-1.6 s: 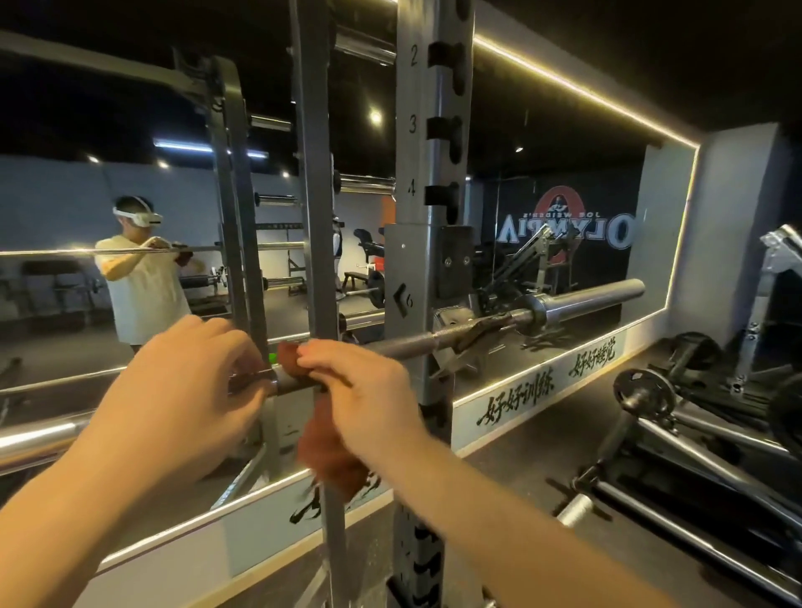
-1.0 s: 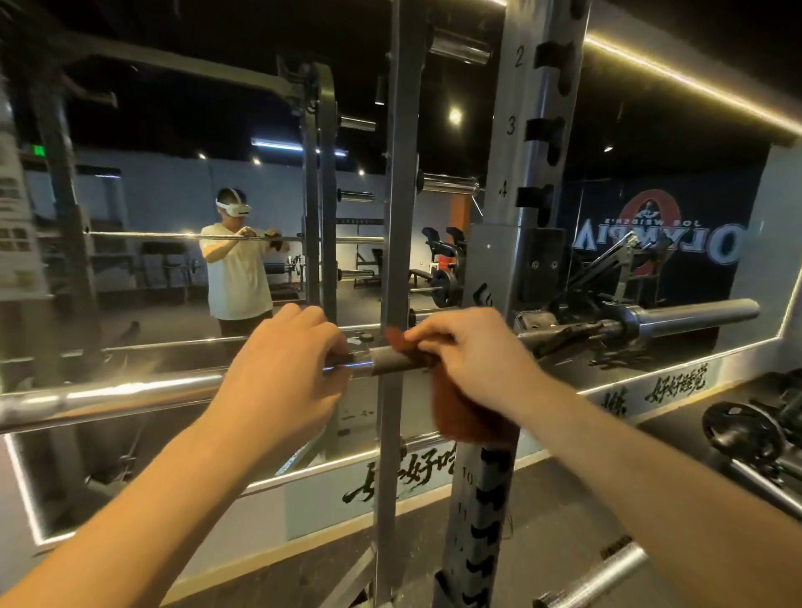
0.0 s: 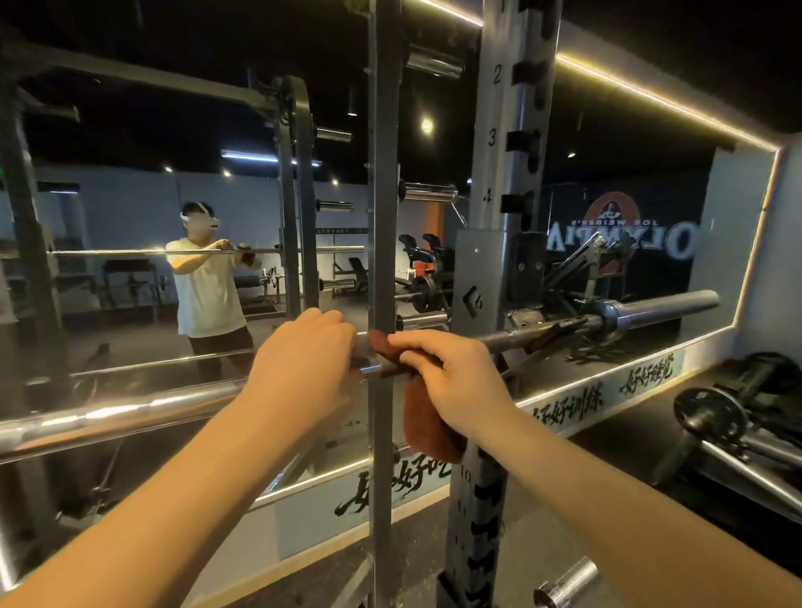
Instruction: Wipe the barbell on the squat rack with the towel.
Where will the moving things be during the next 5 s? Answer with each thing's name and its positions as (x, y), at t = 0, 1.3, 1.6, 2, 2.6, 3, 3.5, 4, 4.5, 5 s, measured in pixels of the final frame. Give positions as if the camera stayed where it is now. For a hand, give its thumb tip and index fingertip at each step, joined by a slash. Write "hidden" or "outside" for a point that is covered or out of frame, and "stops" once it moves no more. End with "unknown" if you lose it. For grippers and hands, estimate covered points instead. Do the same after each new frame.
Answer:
reddish-brown towel: (424, 401) (473, 394) (482, 402) (471, 331) (502, 353) (509, 358) (421, 404) (402, 429) (425, 407) (411, 374)
left hand: (366, 350)/(362, 341) (362, 373)/(356, 345) (380, 374)/(357, 334) (407, 374)/(396, 339) (412, 369)/(399, 356) (414, 370)/(393, 356) (382, 355)/(374, 341) (363, 359)/(367, 343) (320, 376)/(319, 343) (160, 440)/(151, 408)
right hand: (411, 352)/(389, 335) (488, 360)/(479, 336) (487, 340)/(471, 322) (443, 376)/(446, 334) (458, 376)/(455, 359) (463, 299)/(469, 287) (445, 364)/(423, 339) (414, 363)/(399, 337) (411, 344)/(411, 328) (405, 322)/(387, 283)

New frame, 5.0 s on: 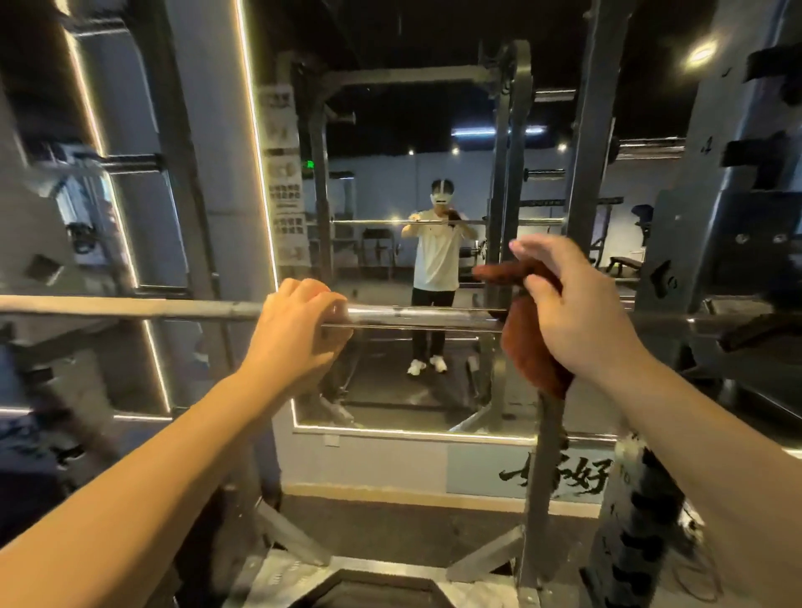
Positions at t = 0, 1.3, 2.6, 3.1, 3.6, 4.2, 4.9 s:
reddish-brown towel: (529, 328) (346, 298) (351, 306) (185, 296) (325, 302) (280, 298) (360, 441)
left hand: (347, 334)/(344, 313) (262, 307)/(266, 291) (170, 313)/(164, 301) (114, 317)/(116, 298) (116, 315)/(120, 297) (220, 317)/(228, 302) (323, 406)/(341, 357)
right hand: (530, 280)/(519, 242) (335, 320)/(329, 291) (351, 333)/(338, 277) (169, 318)/(169, 293) (332, 326)/(316, 275) (308, 356)/(278, 283) (349, 452)/(367, 383)

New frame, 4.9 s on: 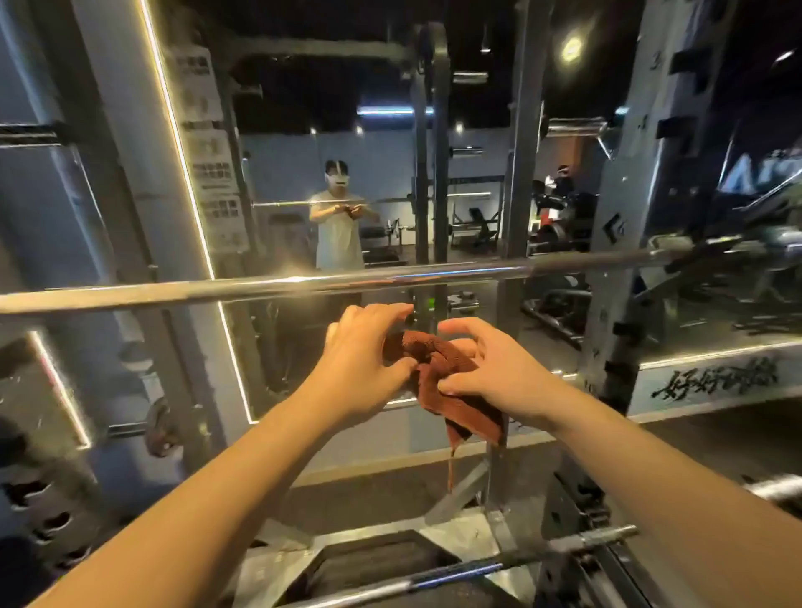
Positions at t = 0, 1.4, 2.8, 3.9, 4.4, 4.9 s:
reddish-brown towel: (449, 386) (393, 288) (466, 279) (249, 277) (246, 280) (341, 283)
left hand: (412, 363)/(414, 320) (348, 270)/(337, 266) (174, 326)/(160, 301) (172, 315)/(167, 295) (157, 307)/(159, 312) (174, 304)/(170, 289)
right hand: (442, 397)/(437, 339) (405, 242)/(397, 231) (451, 287)/(447, 262) (225, 304)/(216, 275) (243, 303)/(227, 268) (344, 307)/(319, 272)

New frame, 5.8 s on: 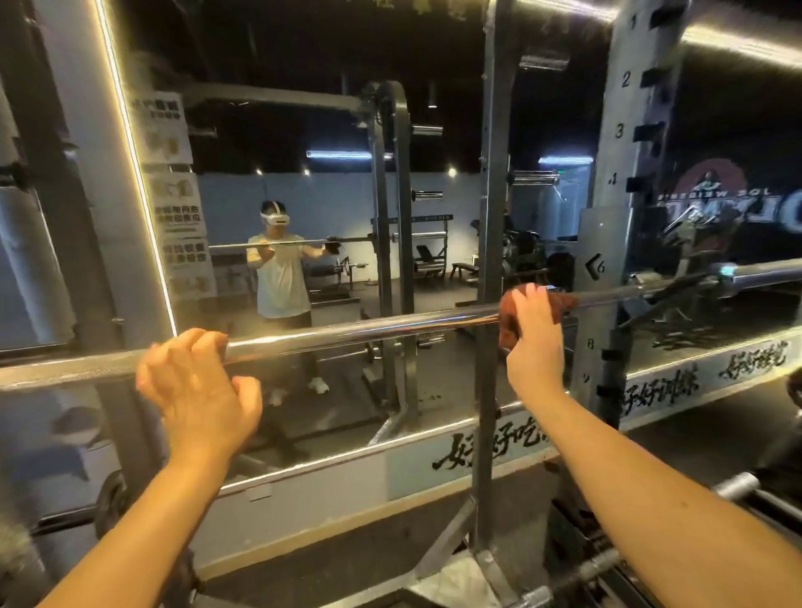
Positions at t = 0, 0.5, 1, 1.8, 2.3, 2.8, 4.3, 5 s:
reddish-brown towel: (531, 313) (272, 343) (354, 329) (341, 322) (338, 324) (513, 312) (486, 309) (280, 334)
left hand: (238, 379)/(223, 354) (221, 373)/(208, 339) (223, 366)/(199, 352) (231, 344)/(223, 337) (248, 383)/(225, 346) (256, 383)/(219, 337) (243, 405)/(214, 348) (198, 395)/(192, 334)
right hand: (519, 340)/(512, 292) (283, 393)/(251, 347) (354, 351)/(337, 308) (358, 373)/(325, 325) (318, 381)/(296, 323) (476, 334)/(477, 311) (466, 336)/(463, 290) (266, 373)/(238, 341)

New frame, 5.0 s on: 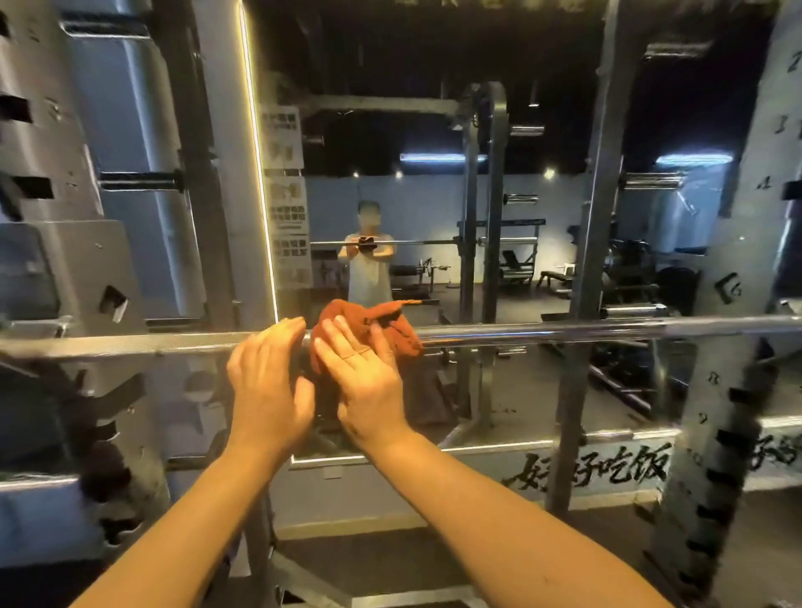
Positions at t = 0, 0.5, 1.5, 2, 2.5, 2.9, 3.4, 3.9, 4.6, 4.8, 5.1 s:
reddish-brown towel: (366, 331) (436, 331) (378, 329) (459, 332) (548, 331) (534, 334) (416, 333) (312, 344) (280, 346) (290, 350) (284, 353)
left hand: (293, 378)/(293, 323) (326, 359)/(306, 331) (301, 322)/(296, 320) (307, 348)/(307, 340) (325, 367)/(316, 341) (326, 373)/(316, 339) (312, 381)/(303, 338) (202, 389)/(196, 343) (187, 382)/(180, 339) stops
right hand: (351, 366)/(330, 333) (433, 366)/(422, 318) (357, 372)/(339, 321) (415, 344)/(405, 323) (529, 343)/(513, 318) (507, 345)/(500, 312) (403, 354)/(382, 322) (276, 343)/(269, 319) (265, 367)/(241, 341) (290, 365)/(257, 328) (287, 360)/(261, 328)

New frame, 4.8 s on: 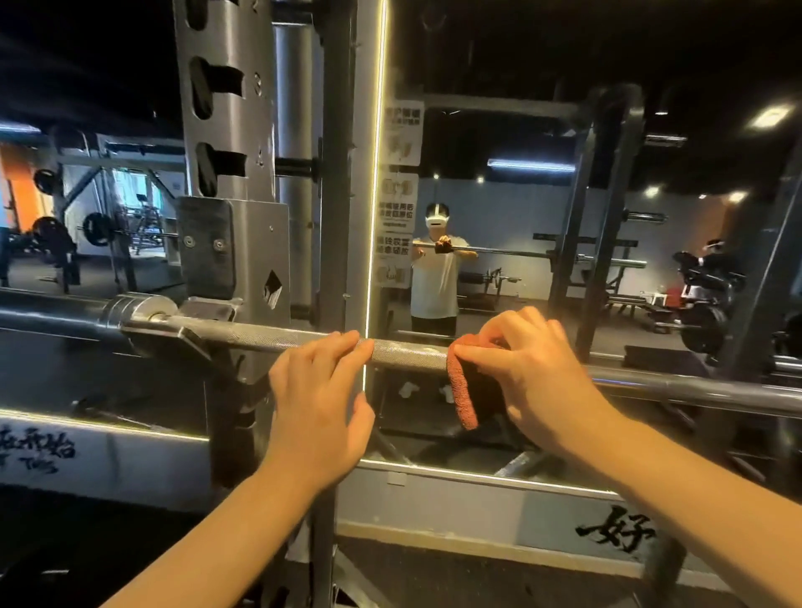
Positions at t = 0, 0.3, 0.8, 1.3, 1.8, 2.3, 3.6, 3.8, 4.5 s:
reddish-brown towel: (479, 374) (476, 377) (454, 369) (467, 379) (439, 376) (408, 369) (383, 372) (485, 381) (343, 362)
left hand: (365, 393)/(365, 340) (365, 395)/(364, 342) (370, 391)/(365, 339) (362, 398)/(363, 343) (317, 374)/(309, 332) (306, 379)/(301, 333) (321, 389)/(300, 333) (348, 385)/(333, 333) (291, 391)/(284, 340)
right hand: (473, 390)/(445, 343) (476, 385)/(453, 344) (446, 377)/(429, 354) (455, 366)/(438, 360) (419, 360)/(404, 347) (407, 356)/(389, 347) (388, 365)/(370, 340) (490, 381)/(470, 357) (334, 350)/(313, 330)

